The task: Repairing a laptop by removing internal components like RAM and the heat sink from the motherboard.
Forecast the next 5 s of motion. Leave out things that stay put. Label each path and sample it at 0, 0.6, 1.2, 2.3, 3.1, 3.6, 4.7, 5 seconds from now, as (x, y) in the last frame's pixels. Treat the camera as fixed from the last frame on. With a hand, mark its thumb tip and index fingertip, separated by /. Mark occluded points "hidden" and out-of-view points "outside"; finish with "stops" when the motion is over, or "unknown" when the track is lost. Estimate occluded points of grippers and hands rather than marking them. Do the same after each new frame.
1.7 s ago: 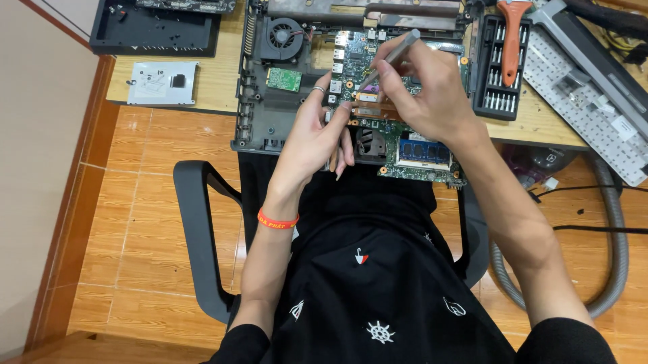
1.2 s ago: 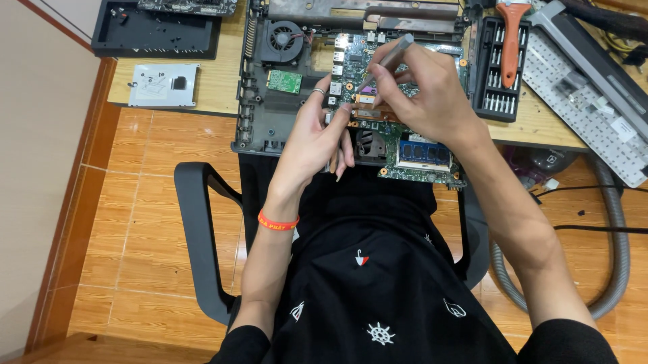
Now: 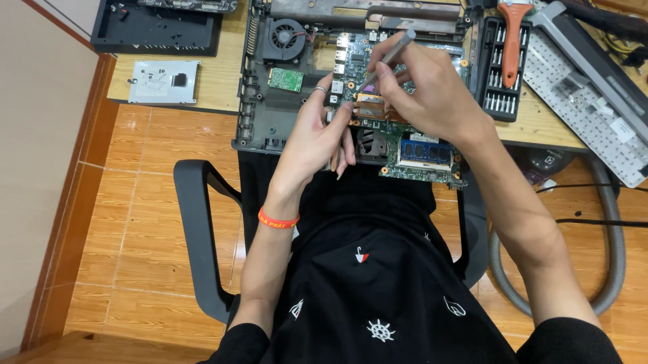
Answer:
silver precision screwdriver: (387, 60) (386, 59) (384, 71) (392, 96) (404, 97) (405, 94) (408, 104) (408, 106)
left hand: (352, 104)/(348, 71) (352, 104)/(348, 71) (352, 105)/(349, 73) (332, 95)/(341, 67) (333, 100)/(333, 66) (335, 99)/(332, 62) (339, 97)/(333, 57) (348, 100)/(329, 57)
right hand: (377, 66)/(375, 61) (375, 68)/(374, 62) (365, 75)/(366, 71) (376, 123)/(367, 92) (390, 122)/(379, 90) (395, 114)/(381, 87) (392, 121)/(387, 92) (392, 120)/(386, 96)

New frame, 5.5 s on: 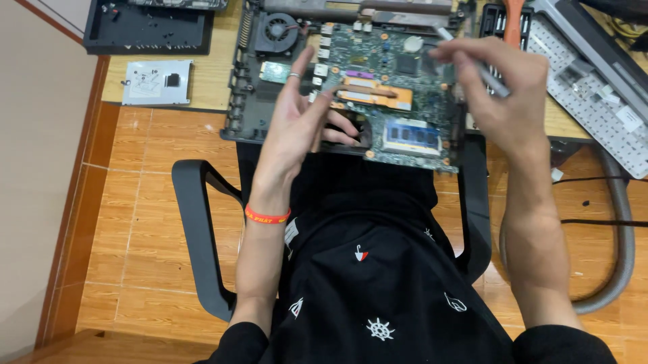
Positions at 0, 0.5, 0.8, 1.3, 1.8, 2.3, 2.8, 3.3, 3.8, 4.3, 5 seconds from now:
silver precision screwdriver: (476, 65) (471, 49) (464, 50) (460, 63) (456, 76) (456, 76) (456, 76) (456, 76) (456, 76) (489, 33) (418, 90)
green laptop motherboard: (383, 93) (354, 86) (349, 92) (346, 93) (329, 73) (327, 82) (327, 83) (326, 83) (327, 85) (329, 89) (333, 88)
copper heat sink: (362, 92) (329, 82) (323, 90) (325, 94) (305, 70) (306, 79) (304, 78) (303, 79) (306, 81) (306, 84) (310, 85)
black screwdriver bit case: (498, 30) (498, 30) (498, 30) (494, 55) (493, 45) (497, 54) (495, 36) (510, 53) stops
orange-handled paintbrush: (513, 18) (513, 18) (513, 18) (513, 18) (513, 18) (538, 3) outside (577, 6) stops
left hand: (328, 90)/(309, 50) (304, 80)/(272, 43) (286, 71)/(236, 27) (302, 66)/(286, 61) (270, 45)/(272, 44) (280, 47)/(255, 28) (280, 54)/(258, 41) (264, 58)/(260, 41) (268, 60)/(258, 38) (271, 61)/(243, 30) (374, 121)/(376, 102)
right hand: (456, 54)/(443, 52) (473, 66)/(463, 45) (463, 70)/(452, 54) (472, 62)/(490, 18) (478, 61)/(478, 46) (492, 64)/(505, 33) (458, 56)/(467, 43) (454, 96)/(457, 61) (452, 94)/(459, 50) (488, 35)/(489, 23) (431, 73)/(421, 71)

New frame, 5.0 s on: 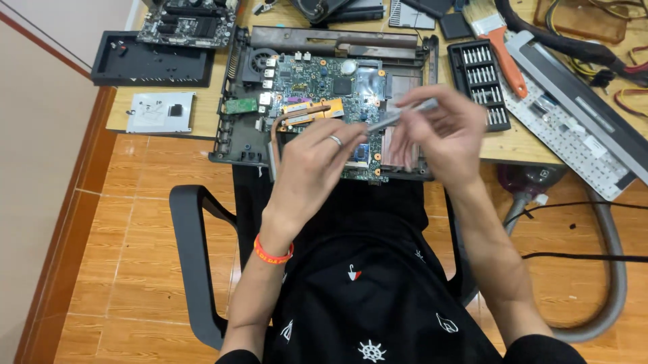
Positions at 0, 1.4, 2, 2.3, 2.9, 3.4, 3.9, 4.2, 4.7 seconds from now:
silver precision screwdriver: (397, 117) (418, 150) (421, 153) (422, 155) (424, 154) (425, 152) (419, 149) (417, 144) (414, 170)
left hand: (361, 145)/(362, 128) (361, 166)/(366, 140) (361, 168)/(366, 141) (361, 168)/(368, 141) (360, 166)/(369, 143) (360, 167)/(369, 143) (363, 167)/(370, 142) (363, 168)/(370, 143) (345, 156)/(366, 142)
right hand: (411, 101)/(402, 100) (384, 137)/(375, 154) (383, 140)/(381, 158) (383, 143)/(381, 161) (393, 136)/(389, 163) (395, 134)/(389, 161) (387, 135)/(386, 156) (378, 138)/(383, 147) (382, 166)/(390, 161)

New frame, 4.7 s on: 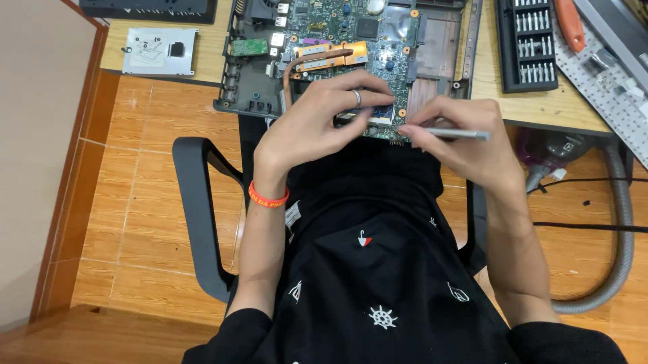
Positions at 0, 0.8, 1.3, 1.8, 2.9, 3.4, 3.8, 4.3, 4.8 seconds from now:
silver precision screwdriver: (446, 132) (427, 157) (431, 154) (437, 145) (389, 133) (397, 129) (407, 125) (420, 122) (438, 119)
left hand: (367, 114)/(392, 99) (368, 110)/(393, 98) (376, 130)/(400, 93) (381, 117)/(388, 82) (357, 138)/(371, 60) (360, 133)/(365, 53) stops
right hand: (406, 127)/(415, 123) (398, 147)/(403, 136) (398, 149)/(400, 136) (403, 136)/(411, 125) (366, 133)/(358, 119) (372, 128)/(363, 116) (380, 127)/(371, 112) (390, 125)/(381, 111) (402, 126)/(395, 109)

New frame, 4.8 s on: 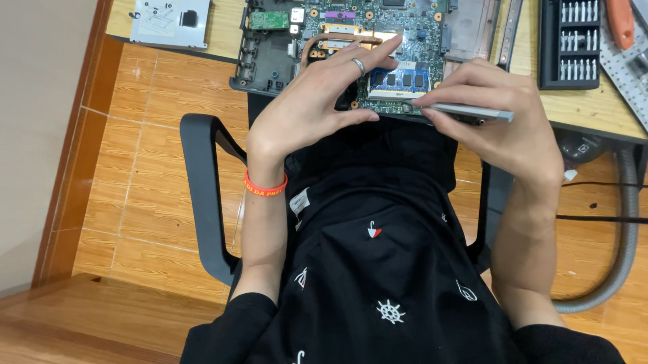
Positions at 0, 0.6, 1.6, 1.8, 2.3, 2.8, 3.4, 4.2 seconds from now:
silver precision screwdriver: (466, 110) (478, 112) (415, 112) (422, 107) (432, 103) (482, 99) (414, 106) (461, 103)
left hand: (379, 120)/(400, 31) (377, 123)/(403, 89) (375, 124)/(401, 60) (376, 123)/(401, 62) (378, 121)/(401, 59) (376, 121)/(400, 61) stops
right hand: (426, 116)/(421, 97) (437, 116)/(433, 96) (387, 121)/(379, 107) (392, 110)/(385, 98) (400, 113)/(393, 96) (441, 108)/(437, 93) (390, 114)/(386, 100) (428, 113)/(424, 95)

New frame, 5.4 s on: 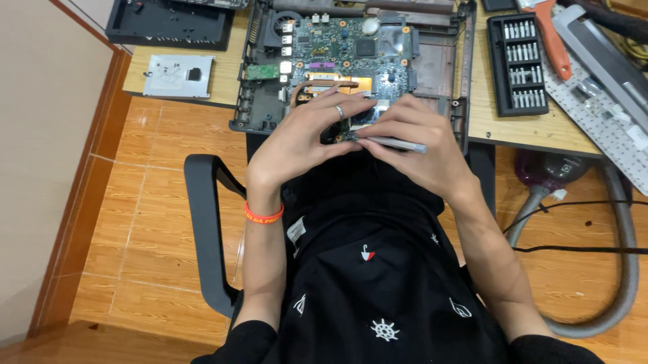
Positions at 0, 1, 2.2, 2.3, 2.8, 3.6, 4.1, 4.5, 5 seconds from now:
silver precision screwdriver: (390, 143) (402, 146) (433, 157) (434, 157) (447, 156) (422, 150) (392, 150) (423, 149) (438, 113)
right hand: (365, 144)/(361, 130) (373, 146)/(373, 129) (407, 142)/(408, 134) (408, 143)/(408, 134) (416, 141)/(419, 133) (390, 140)/(390, 128) (365, 143)/(363, 133) (391, 139)/(389, 130) (400, 123)/(401, 113)

